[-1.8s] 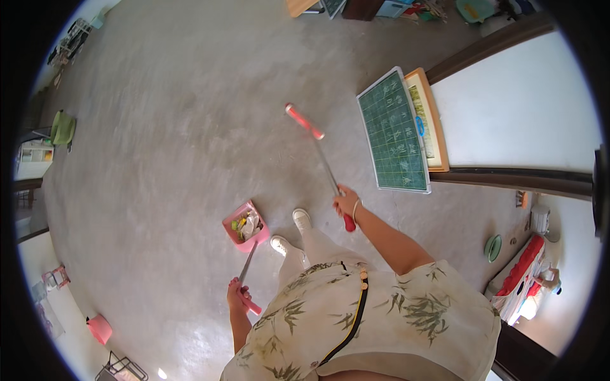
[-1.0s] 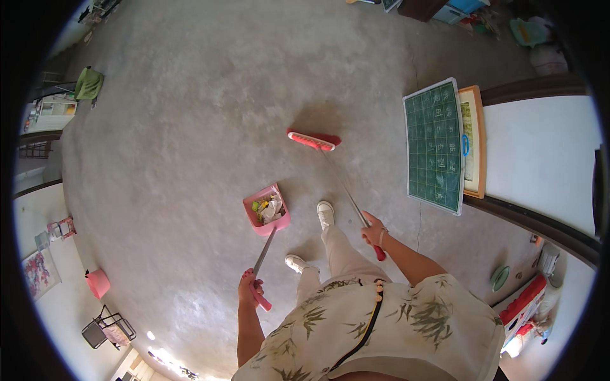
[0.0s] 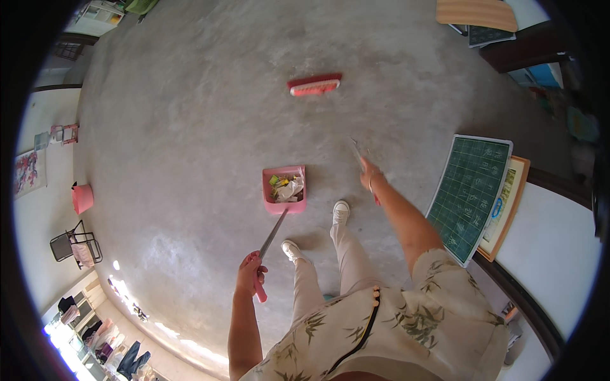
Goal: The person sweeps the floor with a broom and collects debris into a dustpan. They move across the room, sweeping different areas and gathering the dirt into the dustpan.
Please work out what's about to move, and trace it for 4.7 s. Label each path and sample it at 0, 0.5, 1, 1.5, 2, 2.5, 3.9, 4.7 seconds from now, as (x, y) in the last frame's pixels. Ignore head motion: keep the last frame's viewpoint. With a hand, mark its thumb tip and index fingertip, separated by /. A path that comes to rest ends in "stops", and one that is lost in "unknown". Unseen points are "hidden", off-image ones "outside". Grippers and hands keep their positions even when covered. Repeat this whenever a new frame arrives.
red broom: (315, 87) (359, 143) (358, 177) (316, 186) (306, 218) (289, 240) (297, 261) (270, 257)
pink long-handled dustpan: (284, 190) (284, 205) (275, 247) (253, 274) (266, 268) (236, 278) (245, 295) (239, 296)
left hand: (259, 261)/(260, 254) (256, 261)/(257, 255) (239, 288)/(240, 282) (230, 313)/(232, 306) (247, 308)/(248, 302) (220, 304)/(222, 298) (228, 310)/(229, 306) (227, 312)/(228, 306)
right hand: (363, 172)/(363, 155) (399, 267)/(404, 251) (335, 243)/(341, 235) (321, 257)/(324, 248) (343, 290)/(345, 276) (296, 295)/(296, 287) (295, 293)/(295, 291) (316, 319)/(317, 308)

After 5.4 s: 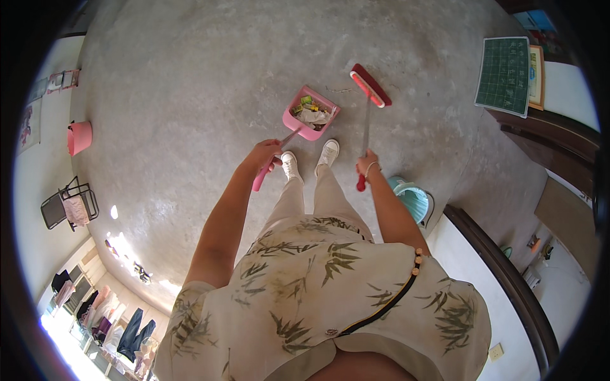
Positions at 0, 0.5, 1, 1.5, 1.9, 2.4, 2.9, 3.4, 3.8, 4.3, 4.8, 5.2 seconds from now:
red broom: (370, 87) (354, 69) (349, 78) (359, 69) (345, 56) (330, 75) (372, 73) (332, 109) (342, 91) (318, 135) (352, 186) (331, 243)
pink long-handled dustpan: (311, 112) (306, 118) (307, 118) (308, 123) (305, 122) (309, 122) (312, 119) (311, 122) (305, 126) (295, 135) (317, 173) (298, 237)
left hand: (282, 151)/(283, 146) (275, 163)/(275, 158) (277, 160)/(278, 154) (272, 174)/(273, 168) (271, 172)/(272, 165) (275, 170)/(276, 164) (274, 172)/(276, 163) (276, 161)/(278, 154) (271, 151)/(273, 158) (277, 153)/(279, 158) (278, 192)/(275, 194) (254, 258)/(254, 260)
right hand: (360, 159)/(360, 155) (368, 162)/(370, 148) (366, 161)/(366, 152) (366, 146)/(365, 134) (378, 155)/(381, 142) (394, 147)/(391, 135) (406, 170)/(408, 155) (372, 189)/(372, 175) (368, 188)/(372, 172) (350, 231)/(351, 213) (314, 276)/(324, 266) (296, 313)/(306, 308)

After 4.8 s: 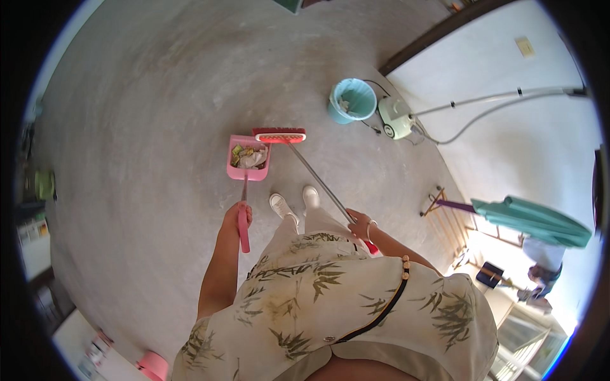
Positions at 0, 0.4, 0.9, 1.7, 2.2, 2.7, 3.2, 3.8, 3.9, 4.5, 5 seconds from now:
red broom: (280, 136) (316, 180) (329, 144) (322, 141) (316, 152) (331, 154) (343, 162) (347, 180) (337, 193) (223, 273) (207, 279)
pink long-handled dustpan: (249, 158) (280, 201) (270, 156) (273, 128) (294, 134) (299, 133) (300, 153) (249, 252) (252, 274) (244, 336) (247, 348)
left hand: (245, 202)/(245, 206) (294, 270)/(296, 272) (290, 244)/(288, 246) (282, 222)/(276, 218) (292, 241)/(285, 237) (298, 241)/(291, 237) (309, 251)/(302, 249) (291, 290)/(294, 293) (292, 301)/(294, 304) (287, 348)/(293, 344) (282, 361)/(280, 358)
right hand: (351, 225)/(347, 209) (390, 273)/(389, 259) (386, 235)/(387, 234) (373, 217)/(373, 214) (368, 217)/(367, 216) (380, 217)/(380, 218) (389, 228)/(386, 225) (367, 209)/(368, 210) (351, 216)/(352, 217) (266, 268)/(267, 268) (251, 297)/(252, 294)

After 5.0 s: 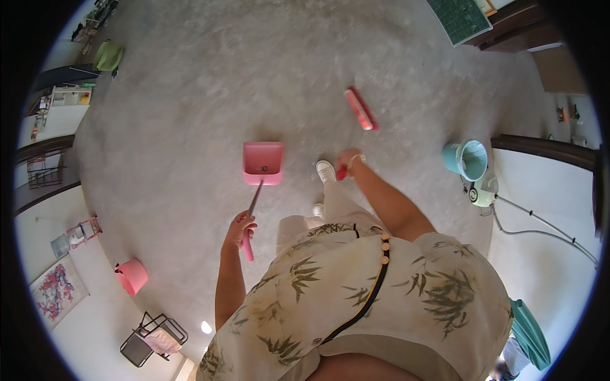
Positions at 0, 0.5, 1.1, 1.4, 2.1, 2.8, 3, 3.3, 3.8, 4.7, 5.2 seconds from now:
red broom: (360, 109) (289, 79) (240, 141) (233, 134) (263, 84) (238, 32) (268, 34) (258, 42) (191, 23) outside outside
pink long-handled dustpan: (263, 163) (245, 144) (223, 158) (217, 161) (167, 130) (154, 105) (150, 97) (141, 84) (134, 68) (149, 23) outside
left hand: (253, 219)/(251, 213) (231, 191)/(231, 186) (221, 189)/(220, 187) (213, 196)/(213, 195) (163, 172)/(164, 168) (140, 136)/(141, 137) (130, 127)/(132, 128) (123, 117)/(124, 118) (121, 96)/(120, 96) (132, 42)/(134, 42) (153, 1)/(154, 1)
right hand: (339, 164)/(342, 164) (312, 137)/(314, 136) (292, 186)/(291, 180) (295, 191)/(297, 178) (260, 108)/(259, 110) (234, 63)/(233, 66) (256, 49)/(254, 52) (250, 49)/(251, 50) (179, 50)/(177, 49) (190, 4)/(189, 4) outside

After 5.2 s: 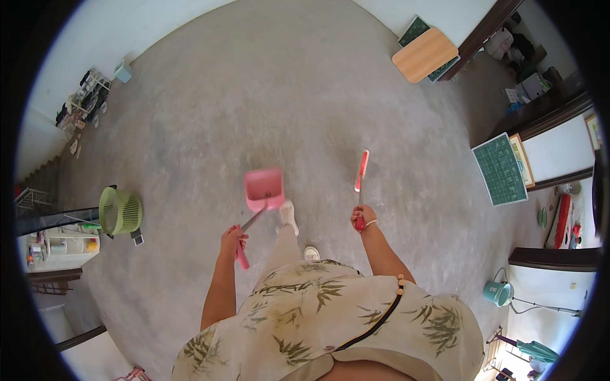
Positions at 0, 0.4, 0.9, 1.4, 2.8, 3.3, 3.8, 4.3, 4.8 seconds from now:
red broom: (362, 170) (382, 161) (346, 81) (353, 44) (400, 47) (387, 17) (379, 26) (381, 10) (379, 1)
pink long-handled dustpan: (264, 190) (258, 94) (289, 69) (300, 38) (353, 12) (357, 10) (349, 8) outside outside
left hand: (239, 232)/(239, 228) (231, 136)/(233, 133) (254, 85)/(255, 86) (269, 49)/(270, 51) (323, 6)/(324, 8) (332, 5)/(332, 8) (325, 3)/(325, 5) outside outside
right hand: (358, 205)/(356, 207) (381, 165)/(381, 166) (345, 92)/(346, 90) (349, 60)/(349, 60) (376, 48)/(376, 47) (382, 30)/(383, 31) (365, 27)/(366, 26) (371, 16)/(371, 16) (378, 7)/(378, 6)

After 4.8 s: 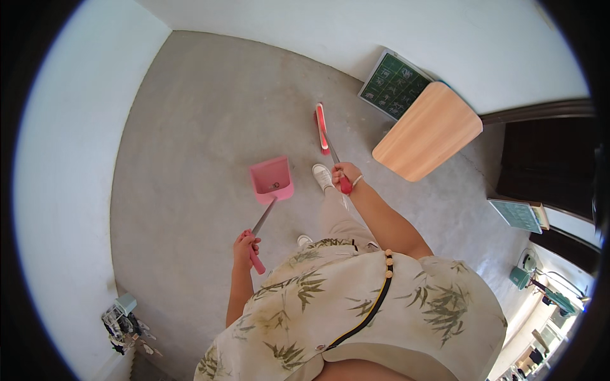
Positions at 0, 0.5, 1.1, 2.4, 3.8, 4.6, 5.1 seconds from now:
red broom: (322, 129) (319, 74) (332, 130) (285, 215) (304, 180) (339, 166) (403, 196)
pink long-handled dustpan: (272, 180) (263, 140) (261, 205) (255, 273) (289, 257) (288, 242) (310, 250)
left hand: (251, 238)/(251, 231) (260, 232)/(257, 223) (297, 278)/(289, 271) (309, 305)/(304, 304) (309, 289)/(306, 287) (305, 281)/(303, 278) (308, 290)/(305, 286)
right hand: (333, 166)/(335, 170) (311, 111)/(311, 113) (339, 169)/(340, 171) (334, 155)/(332, 152) (393, 162)/(395, 155) (416, 166)/(420, 162) (419, 251)/(419, 253)

